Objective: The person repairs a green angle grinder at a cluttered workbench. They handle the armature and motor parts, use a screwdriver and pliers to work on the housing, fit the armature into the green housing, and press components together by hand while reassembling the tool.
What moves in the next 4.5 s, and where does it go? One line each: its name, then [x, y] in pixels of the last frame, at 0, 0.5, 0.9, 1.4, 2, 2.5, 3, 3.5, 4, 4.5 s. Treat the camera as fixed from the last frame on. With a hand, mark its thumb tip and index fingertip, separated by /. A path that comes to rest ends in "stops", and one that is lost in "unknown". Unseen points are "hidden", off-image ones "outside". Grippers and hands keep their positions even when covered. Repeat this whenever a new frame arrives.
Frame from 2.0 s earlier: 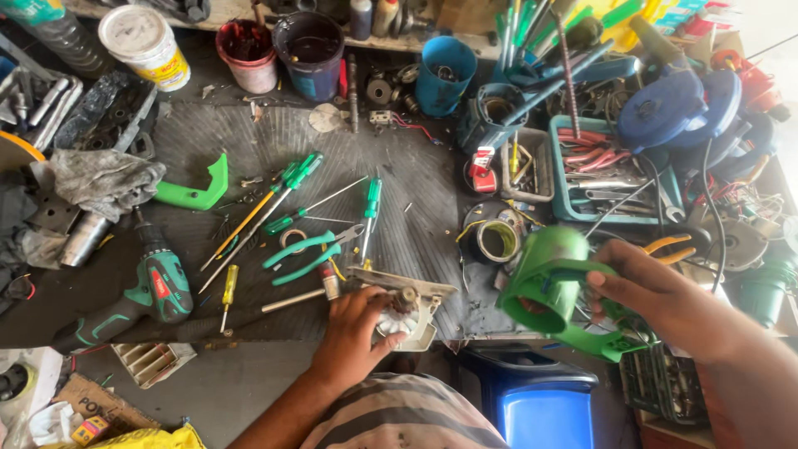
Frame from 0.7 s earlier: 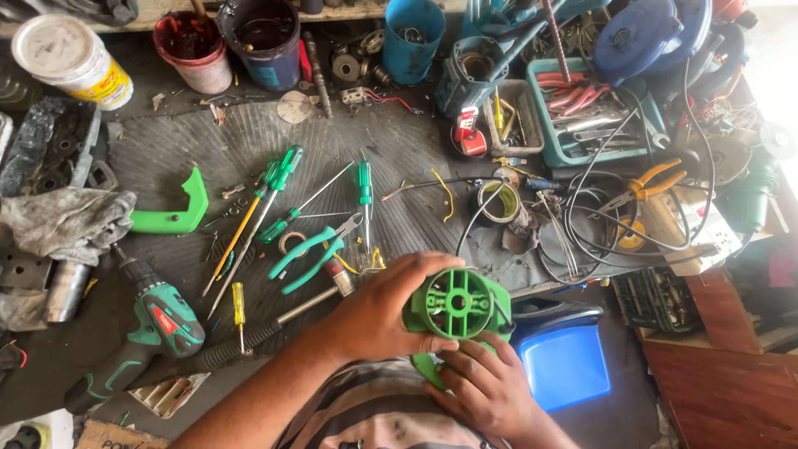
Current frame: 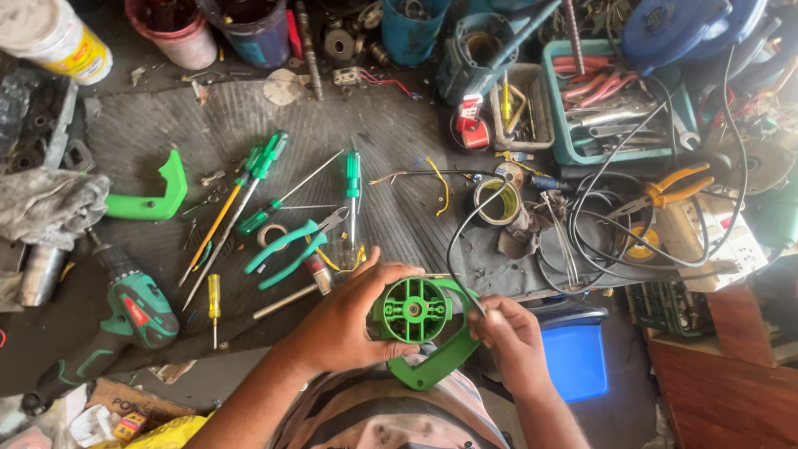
green motor housing: [418, 314] [424, 308] [390, 311] [380, 313] [380, 313] [403, 310] [433, 255] [421, 259] [426, 258] [417, 268]
metal gearbox with armature and base plate: hidden [381, 294] [343, 297] [321, 302] [327, 301] [360, 297] [389, 254] [385, 253] [366, 257] [356, 275]
black power cord: [454, 244] [493, 231] stops
left hand: [416, 352]/[416, 269] [387, 332]/[395, 248] [337, 292]/[329, 267] [314, 297]/[311, 282] [323, 294]/[314, 275] [347, 284]/[364, 267] [370, 236]/[384, 224] [374, 233]/[380, 221] [312, 287]/[312, 264] [250, 320]/[253, 301]
right hand: [489, 311]/[472, 316] [542, 338]/[570, 325] [363, 340]/[367, 271] [340, 332]/[342, 275] [340, 328]/[343, 276] [361, 337]/[400, 256] [410, 281]/[439, 209] [407, 283]/[417, 225] [423, 294]/[441, 253] [405, 313]/[425, 278]

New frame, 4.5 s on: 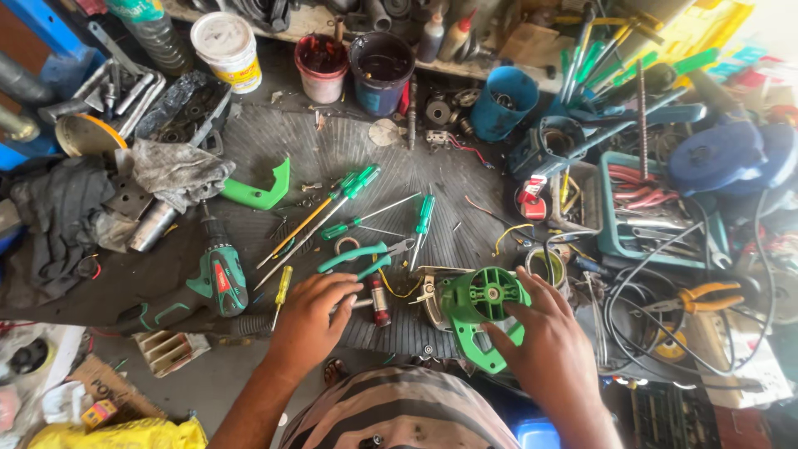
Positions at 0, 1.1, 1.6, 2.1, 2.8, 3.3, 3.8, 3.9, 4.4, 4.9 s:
green motor housing: [484, 302] [497, 340] [498, 334] [489, 303] stops
metal gearbox with armature and base plate: [433, 293] [449, 301] [458, 294] [440, 290] [434, 293] stops
green screwdriver with yellow shaft: [308, 220] [308, 220] [308, 220] [308, 220] [308, 220] [308, 220] [308, 220] [308, 220] [308, 220] [325, 208]
long green screwdriver with steel shaft: [324, 221] [324, 221] [324, 221] [324, 221] [324, 221] [324, 221] [324, 221] [324, 221] [324, 221] [338, 207]
left hand: [350, 303]/[357, 288] [492, 281]/[486, 283] [492, 262]/[486, 238] [389, 181]/[389, 172] [306, 186]/[310, 178] [308, 212]/[304, 195] [307, 204]/[311, 191] [310, 197]/[312, 181] [303, 174]/[306, 158] [334, 225]/[322, 206]
right hand: [487, 328]/[506, 303] [518, 359]/[565, 317] [529, 351]/[576, 307] [509, 314]/[545, 270] [575, 288]/[604, 280] [558, 300]/[589, 290] [577, 297]/[604, 285] [578, 294]/[606, 286] [585, 294]/[599, 286] [581, 292]/[611, 278]

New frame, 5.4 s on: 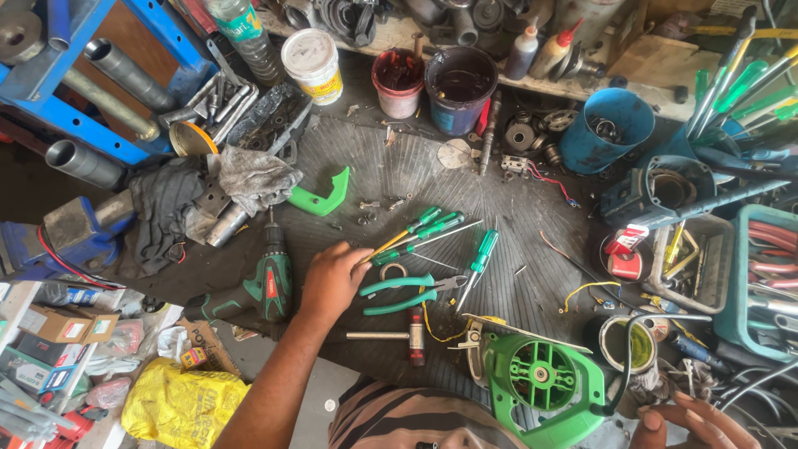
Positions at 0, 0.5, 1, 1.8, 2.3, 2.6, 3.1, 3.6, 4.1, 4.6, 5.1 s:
grey rag: [258, 178] [258, 178] [258, 178] [258, 178] [222, 166] [88, 136] [225, 205] stops
green plastic handle cover: [322, 205] [322, 205] [322, 205] [322, 205] [322, 205] [322, 205] [312, 206] [333, 137] [321, 168] stops
green screwdriver with yellow shaft: [397, 237] [388, 215] [389, 239] stops
bunch of long dark screws: hidden hidden hidden hidden hidden hidden hidden hidden hidden [336, 394] [391, 390]
left hand: [368, 266]/[369, 251] [366, 239]/[358, 236] [364, 219]/[365, 216] [249, 249]/[234, 244] [172, 167]/[166, 149] outside [247, 211]/[249, 181] [270, 165]/[268, 143] [287, 211]/[280, 196] [320, 402]/[334, 403] [388, 375]/[418, 380]
right hand: [659, 405]/[686, 407] [664, 418]/[709, 426] [664, 420]/[706, 427] unknown

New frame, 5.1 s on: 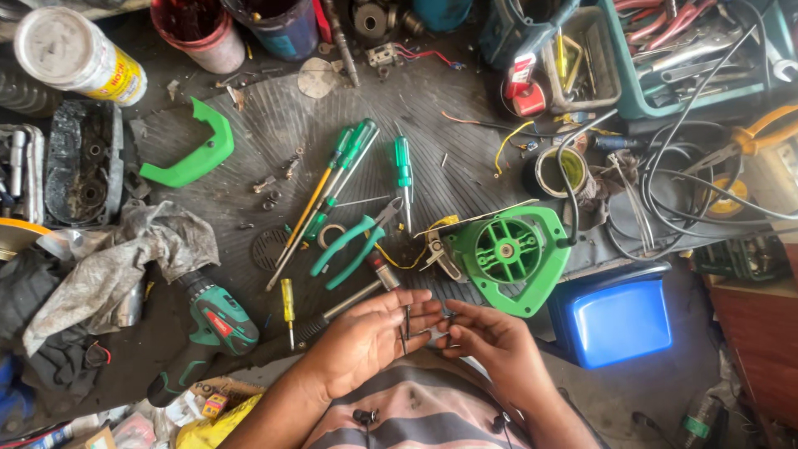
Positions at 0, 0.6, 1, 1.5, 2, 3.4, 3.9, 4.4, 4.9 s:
bunch of long dark screws: [408, 323] [407, 329] [383, 346] [381, 354] [373, 359] [377, 359] [379, 359] [411, 348] hidden
left hand: [397, 313]/[426, 299] [397, 344]/[398, 296] [378, 369]/[372, 302] [357, 357]/[373, 342] [362, 355]/[374, 334] [364, 355]/[378, 335] [365, 355]/[380, 339] [401, 348]/[416, 333] [438, 301]/[439, 292]
right hand: [456, 331]/[446, 308] [421, 336]/[412, 318] [392, 359]/[388, 332] [389, 369]/[381, 343] [384, 364]/[377, 340] [391, 353]/[385, 340] [395, 353]/[389, 342] [419, 357]/[419, 340] [526, 311]/[534, 297]

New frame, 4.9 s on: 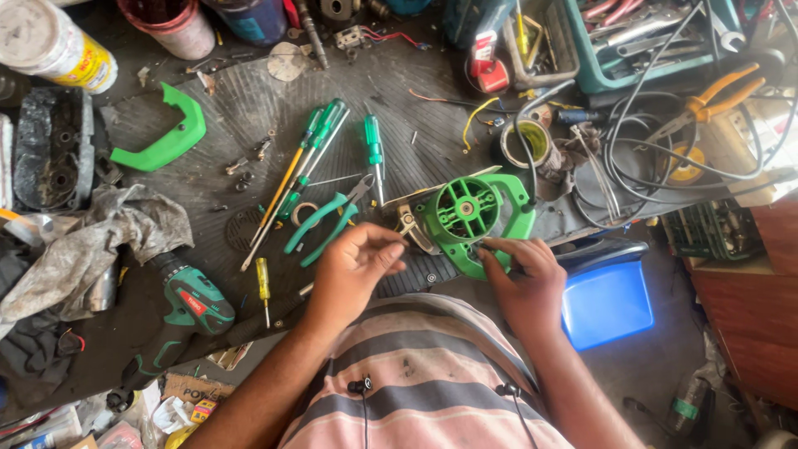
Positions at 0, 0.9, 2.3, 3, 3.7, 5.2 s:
green motor housing: [471, 217] [476, 212] [480, 202] stops
metal gearbox with armature and base plate: [414, 224] [425, 218] [439, 193] [429, 209] [422, 210] [422, 210]
green screwdriver with yellow shaft: [291, 171] [291, 171] [291, 171] [291, 171] [301, 161] [304, 158]
long green screwdriver with steel shaft: [297, 178] [297, 178] [297, 178] [297, 178] [316, 160] outside
thin green screwdriver: [307, 177] [307, 177] [307, 177] [307, 177] [307, 177] [333, 141]
left hand: [397, 248]/[399, 242] [405, 212]/[401, 204] [441, 184]/[444, 155] [407, 196]/[420, 175] [258, 212]/[255, 206] [331, 169]/[315, 165]
right hand: [483, 256]/[489, 241] [481, 253]/[469, 240] [505, 127]/[504, 119] [498, 179]/[478, 150] [499, 223]/[503, 204] outside

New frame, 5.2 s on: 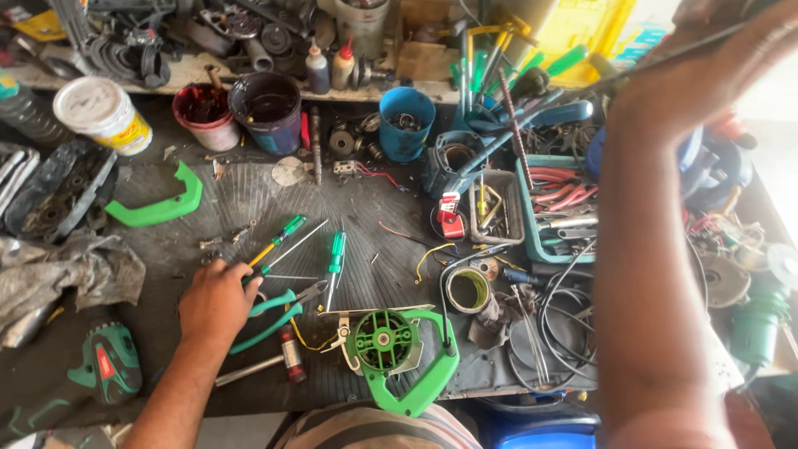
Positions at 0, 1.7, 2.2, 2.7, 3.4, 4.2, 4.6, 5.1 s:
green motor housing: [391, 347] [391, 347] [391, 347] [391, 347] [384, 361] [374, 363] [378, 354] [393, 356]
short green screwdriver: [335, 261] [335, 261] [335, 261] [329, 208] [367, 303] [345, 311] [345, 296] [358, 291]

